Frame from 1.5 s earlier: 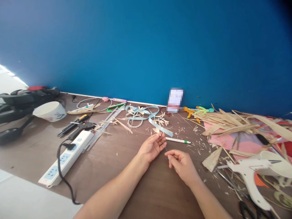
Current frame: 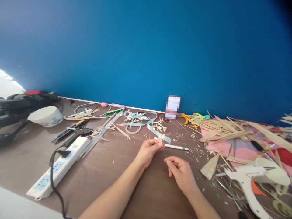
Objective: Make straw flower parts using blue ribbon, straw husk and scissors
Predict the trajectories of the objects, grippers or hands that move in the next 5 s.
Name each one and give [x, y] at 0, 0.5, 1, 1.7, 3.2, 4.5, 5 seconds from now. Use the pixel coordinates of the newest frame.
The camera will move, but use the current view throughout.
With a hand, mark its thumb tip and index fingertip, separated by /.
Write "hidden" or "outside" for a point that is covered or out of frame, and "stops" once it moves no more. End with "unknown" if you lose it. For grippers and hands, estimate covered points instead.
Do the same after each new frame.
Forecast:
straw flower on wire stem: [161, 139] [162, 140] [163, 144] [163, 143] [138, 127] [142, 129] [117, 118]
left hand: [162, 144]/[161, 146] [164, 145]/[163, 146] [166, 150]/[167, 151] [167, 149]/[166, 149] [138, 128]/[140, 128] [145, 131]/[146, 131] [121, 120]/[122, 120]
right hand: [167, 159]/[164, 163] [167, 160]/[164, 161] [168, 161]/[165, 166] [168, 160]/[166, 160] [172, 155]/[166, 169] [163, 160]/[160, 163] [152, 119]/[152, 120]

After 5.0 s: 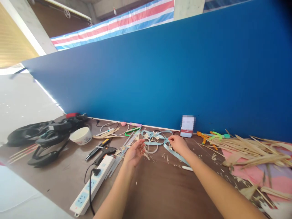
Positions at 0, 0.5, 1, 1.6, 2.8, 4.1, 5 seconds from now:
straw flower on wire stem: [138, 139] [146, 141] [137, 135] [138, 135] [133, 166] [184, 187] [168, 171]
light blue ribbon: [167, 144] hidden hidden [172, 102] [169, 176] [199, 197] [184, 192]
left hand: [141, 141]/[142, 140] [148, 144]/[150, 145] [139, 139]/[140, 138] [141, 138]/[142, 137] [135, 175]/[134, 175] [186, 195]/[189, 202] [171, 177]/[172, 179]

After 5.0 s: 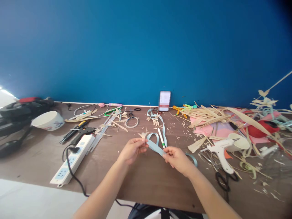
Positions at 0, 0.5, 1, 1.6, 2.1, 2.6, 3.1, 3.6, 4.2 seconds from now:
straw flower on wire stem: [144, 136] [76, 120] [37, 133] [63, 134] [130, 118] [165, 131] [164, 133] [130, 127] [129, 127]
light blue ribbon: [157, 149] [144, 133] [133, 126] [138, 124] [166, 120] [171, 134] [172, 138] [156, 135] [145, 138]
left hand: [146, 140]/[148, 141] [80, 123]/[80, 121] [46, 137]/[45, 134] [70, 141]/[71, 137] [134, 125]/[136, 125] [167, 138]/[170, 139] [167, 141]/[169, 142] [132, 130]/[132, 131] [132, 130]/[133, 132]
right hand: [163, 155]/[161, 155] [176, 142]/[176, 146] [175, 122]/[175, 125] [198, 107]/[197, 104] [166, 117]/[163, 113] [173, 129]/[168, 126] [173, 129]/[169, 126] [151, 115]/[149, 114] [134, 110]/[136, 109]

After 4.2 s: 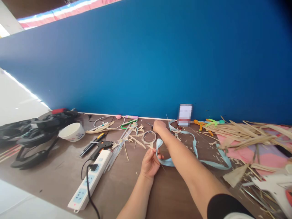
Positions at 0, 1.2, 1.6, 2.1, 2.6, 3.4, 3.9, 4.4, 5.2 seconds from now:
straw flower on wire stem: [151, 147] [211, 182] [222, 192] [226, 190] [169, 148] [146, 153] [136, 145] [131, 143] [141, 144]
light blue ribbon: [170, 162] [228, 188] [234, 185] [236, 185] [224, 176] [202, 168] [181, 162] [182, 155] [187, 174]
black-handled scissors: [151, 125] [288, 199] [275, 185] [282, 191] outside outside [208, 211] [207, 204] [208, 210]
left hand: [154, 150]/[155, 152] [219, 198]/[226, 205] [228, 204]/[241, 217] [231, 203]/[244, 215] [176, 164]/[178, 165] [149, 160]/[149, 164] [139, 152]/[139, 153] [133, 147]/[133, 148] [142, 148]/[143, 150]
right hand: [152, 124]/[154, 122] [247, 199]/[247, 186] [241, 187]/[249, 181] [246, 191]/[253, 185] outside [273, 195]/[267, 177] outside [223, 218]/[213, 199] [198, 182]/[196, 187]

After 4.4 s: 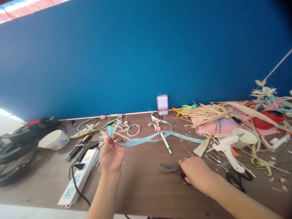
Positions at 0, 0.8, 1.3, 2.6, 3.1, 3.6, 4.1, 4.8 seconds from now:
straw flower on wire stem: [105, 135] [115, 135] [120, 136] [66, 134] [68, 138] [136, 132] [139, 132] [145, 133]
light blue ribbon: [153, 137] [156, 150] [163, 143] [141, 132] [139, 126] [153, 153] [151, 146] [182, 147]
left hand: [108, 139]/[108, 139] [117, 138]/[117, 139] [123, 139]/[123, 141] [71, 135]/[71, 133] [73, 138]/[74, 136] [140, 135]/[141, 135] [142, 135]/[144, 134] [148, 137]/[150, 138]
right hand: [188, 177]/[182, 166] [166, 154]/[165, 159] [148, 150]/[148, 156] [184, 123]/[182, 124] [189, 111]/[187, 111] [152, 142]/[149, 143] [150, 142]/[149, 144] [151, 134]/[149, 134]

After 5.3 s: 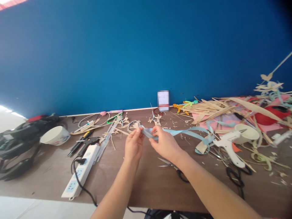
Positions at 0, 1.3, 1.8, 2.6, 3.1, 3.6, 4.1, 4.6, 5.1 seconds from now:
straw flower on wire stem: [137, 126] [87, 130] [136, 129] [141, 131] [142, 132] [116, 126] [100, 128] [105, 128] [139, 131]
light blue ribbon: [174, 132] [144, 144] [157, 154] [174, 130] [179, 133] [148, 132] [146, 130] [149, 133] [177, 131]
left hand: [140, 129]/[141, 129] [94, 131]/[93, 130] [140, 133]/[142, 133] [142, 135]/[144, 135] [146, 137]/[149, 135] [120, 126]/[121, 127] [105, 129]/[106, 129] [108, 130]/[110, 130] [143, 135]/[145, 135]
right hand: [152, 139]/[151, 132] [183, 126]/[179, 121] [149, 138]/[146, 137] [149, 135]/[149, 136] [148, 131]/[148, 133] [158, 138]/[157, 141] [176, 132]/[174, 132] [176, 126]/[173, 126] [151, 137]/[151, 136]

